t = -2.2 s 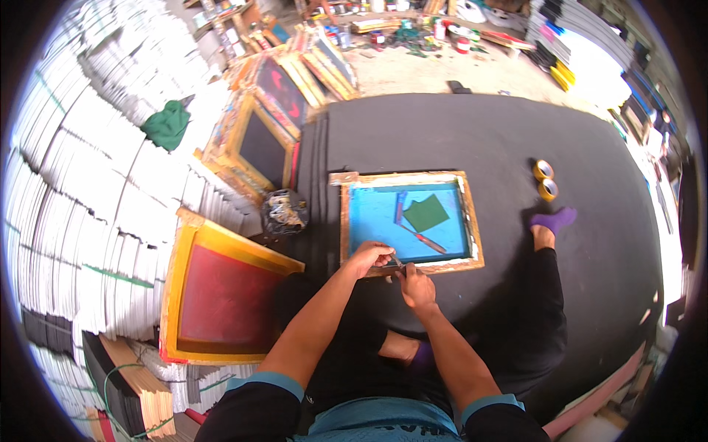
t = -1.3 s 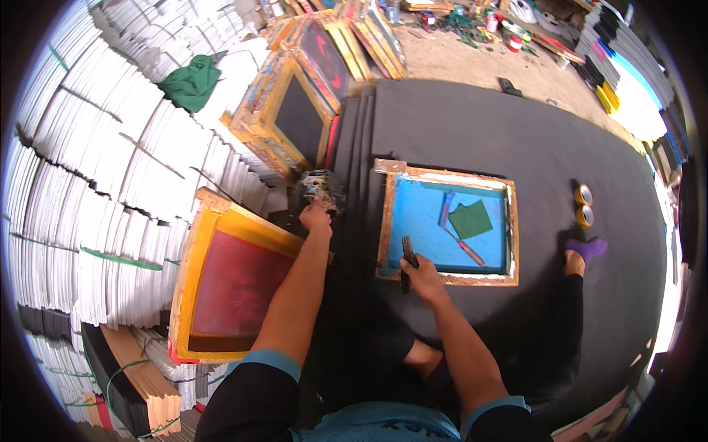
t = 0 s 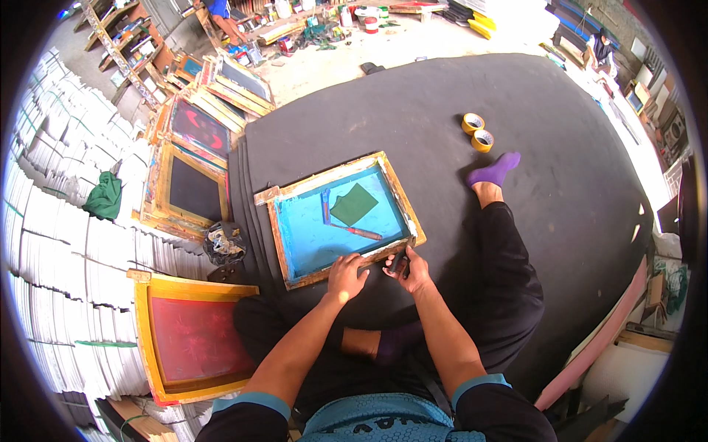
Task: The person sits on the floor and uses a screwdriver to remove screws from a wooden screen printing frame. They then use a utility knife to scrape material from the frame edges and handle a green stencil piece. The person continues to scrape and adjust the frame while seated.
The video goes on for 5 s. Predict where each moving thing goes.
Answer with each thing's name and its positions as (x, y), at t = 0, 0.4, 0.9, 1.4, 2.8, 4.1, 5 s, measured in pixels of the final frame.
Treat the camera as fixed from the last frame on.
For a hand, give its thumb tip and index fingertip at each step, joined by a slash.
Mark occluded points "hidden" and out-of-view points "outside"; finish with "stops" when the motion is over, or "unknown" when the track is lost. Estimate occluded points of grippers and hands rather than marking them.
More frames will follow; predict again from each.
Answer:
black-handled pliers: (403, 260) (414, 256) (413, 251) (351, 271) (360, 287) (378, 271) (360, 278)
left hand: (367, 271)/(362, 259) (368, 268)/(364, 257) (368, 269)/(364, 259) (337, 252)/(341, 258) (317, 261)/(313, 255) (333, 277)/(334, 275) (335, 274)/(332, 270)
right hand: (408, 245)/(397, 248) (406, 262)/(408, 263) (406, 263)/(415, 262) (350, 282)/(356, 271) (354, 286)/(354, 289) (366, 273)/(377, 273) (359, 289)/(366, 282)

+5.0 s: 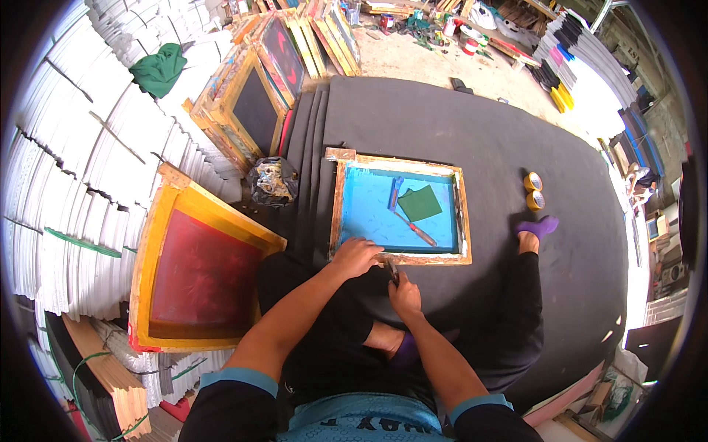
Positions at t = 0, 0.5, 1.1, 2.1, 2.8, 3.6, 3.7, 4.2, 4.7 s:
black-handled pliers: (394, 274) (358, 253) (360, 267) (411, 282) (402, 277) (377, 262) (370, 258) (340, 247) (386, 288)
left hand: (377, 261)/(376, 256) (340, 228)/(339, 226) (270, 186)/(266, 194) (380, 268)/(381, 254) (374, 267)/(378, 259) (371, 243)/(371, 248) (362, 239)/(363, 244) (282, 190)/(281, 193) (315, 187)/(314, 194)
right hand: (390, 283)/(398, 279) (352, 257)/(357, 256) (355, 271)/(357, 272) (406, 276)/(407, 280) (397, 282)/(406, 287) (374, 269)/(386, 267) (367, 265)/(378, 262) (335, 250)/(342, 250) (382, 285)/(379, 286)

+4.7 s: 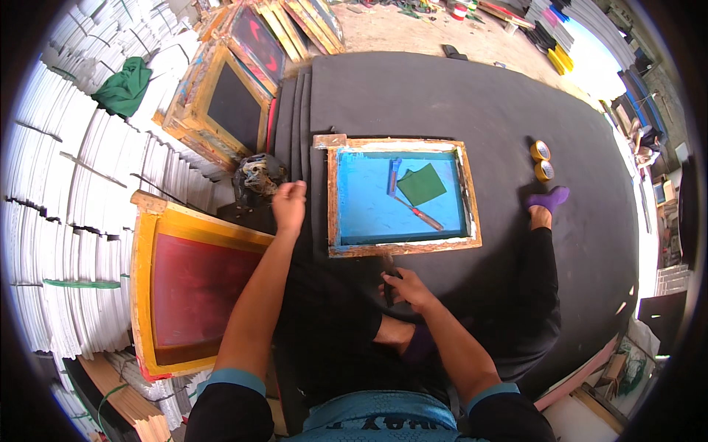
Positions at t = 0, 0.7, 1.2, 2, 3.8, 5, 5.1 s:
black-handled pliers: (389, 278) (409, 274) (406, 263) (396, 266) (405, 278) (413, 275) (411, 274)
left hand: (302, 181)/(302, 187) (373, 246)/(367, 240) (375, 256)/(368, 244) (377, 243)/(374, 242) (377, 257)/(373, 244) stops
right hand: (385, 276)/(382, 276) (403, 265)/(400, 270) (402, 270)/(410, 273) (392, 272)/(403, 273) (400, 268)/(397, 274) (406, 264)/(399, 275) (399, 264)/(400, 274)

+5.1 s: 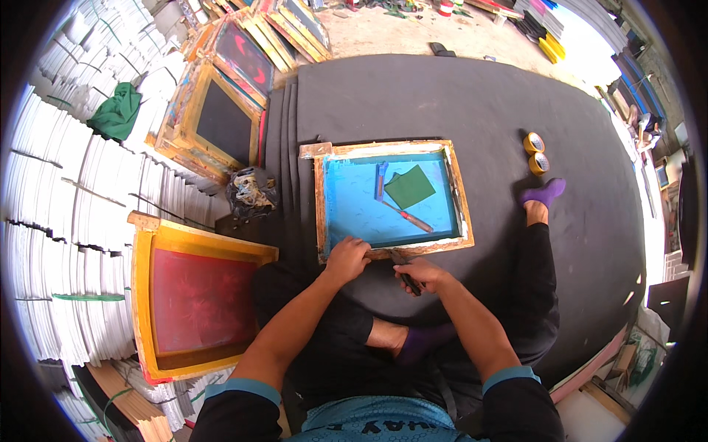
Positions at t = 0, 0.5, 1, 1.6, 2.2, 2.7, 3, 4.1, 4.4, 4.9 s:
wooden frame with blue screen: (392, 199) (392, 200) (391, 198) (391, 198) (391, 198) (391, 198) (391, 198) (392, 199) (388, 198) (403, 210)
black-handled pliers: (407, 277) (395, 269) (338, 275) (275, 233) (334, 238) (459, 248) (499, 254) (499, 243) (505, 248) (505, 248)
left hand: (368, 261)/(367, 252) (371, 257)/(366, 249) (340, 242)/(339, 245) (291, 219)/(291, 222) (253, 187)/(249, 187) (368, 242)/(362, 222) (427, 280)/(421, 246) (367, 266)/(361, 245) (364, 262)/(355, 251) (392, 248)/(382, 235)
right hand: (395, 268)/(397, 278) (390, 273)/(401, 272) (362, 260)/(367, 252) (322, 230)/(320, 223) (355, 250)/(359, 240) (436, 252)/(447, 246) (468, 255)/(480, 255) (468, 242)/(478, 238) (446, 240)/(462, 232) (426, 246)/(452, 243)

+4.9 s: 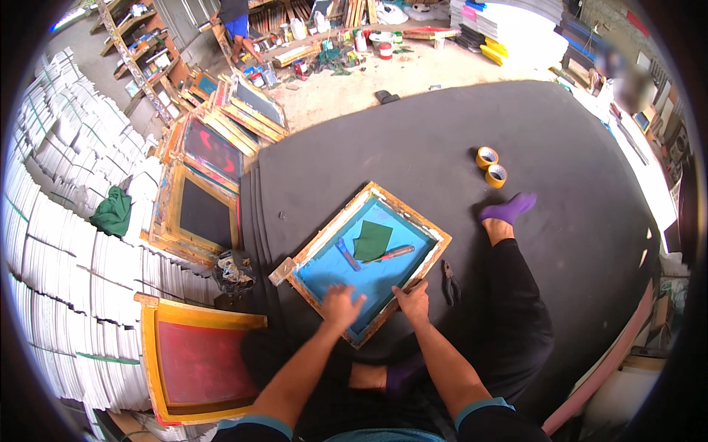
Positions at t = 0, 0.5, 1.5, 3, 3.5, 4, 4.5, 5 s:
wooden frame with blue screen: (367, 262) (366, 249) (372, 255) (387, 262) (388, 265) (384, 263) (383, 269) (383, 271)
red-handled screwdriver: (392, 254) (392, 254) (392, 254) (389, 247) (387, 280) (373, 288) (351, 295) (364, 296)
left hand: (363, 299)/(352, 289) (312, 280)/(300, 278) (346, 313)/(329, 309) (353, 315)/(360, 302) (369, 317)/(373, 308) (392, 315)/(388, 304) (382, 322)/(370, 299) (361, 318)/(342, 292)
right hand: (397, 289)/(424, 280) (409, 264)/(427, 243) (443, 274)/(451, 263) (389, 253)/(391, 247) (384, 291)/(390, 286) (369, 304)/(374, 294) (350, 310)/(353, 299) (365, 307)/(366, 297)

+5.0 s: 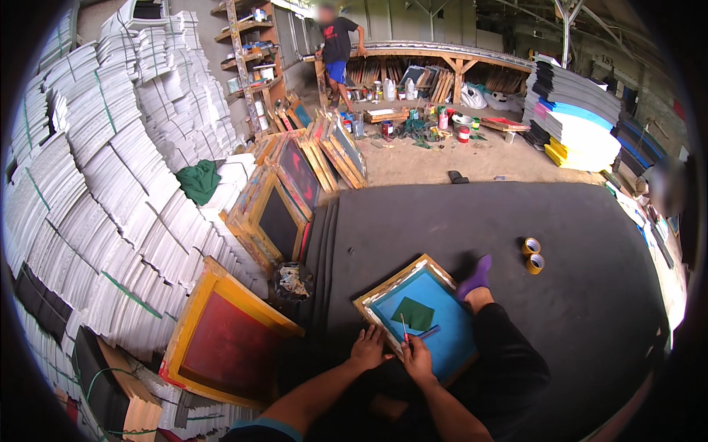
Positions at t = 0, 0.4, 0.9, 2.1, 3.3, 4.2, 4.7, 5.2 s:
red-handled screwdriver: (406, 335) (398, 337) (384, 323) (378, 310) stops
left hand: (392, 356)/(384, 329) (377, 340)/(366, 314) (377, 325)/(363, 304) (364, 314)/(360, 304) (363, 315)/(360, 304) (369, 300)/(367, 298) stops
right hand: (405, 343)/(408, 336) (397, 342)/(401, 336) (386, 326)/(386, 317) (382, 323)/(381, 310) (381, 316)/(380, 308) stops

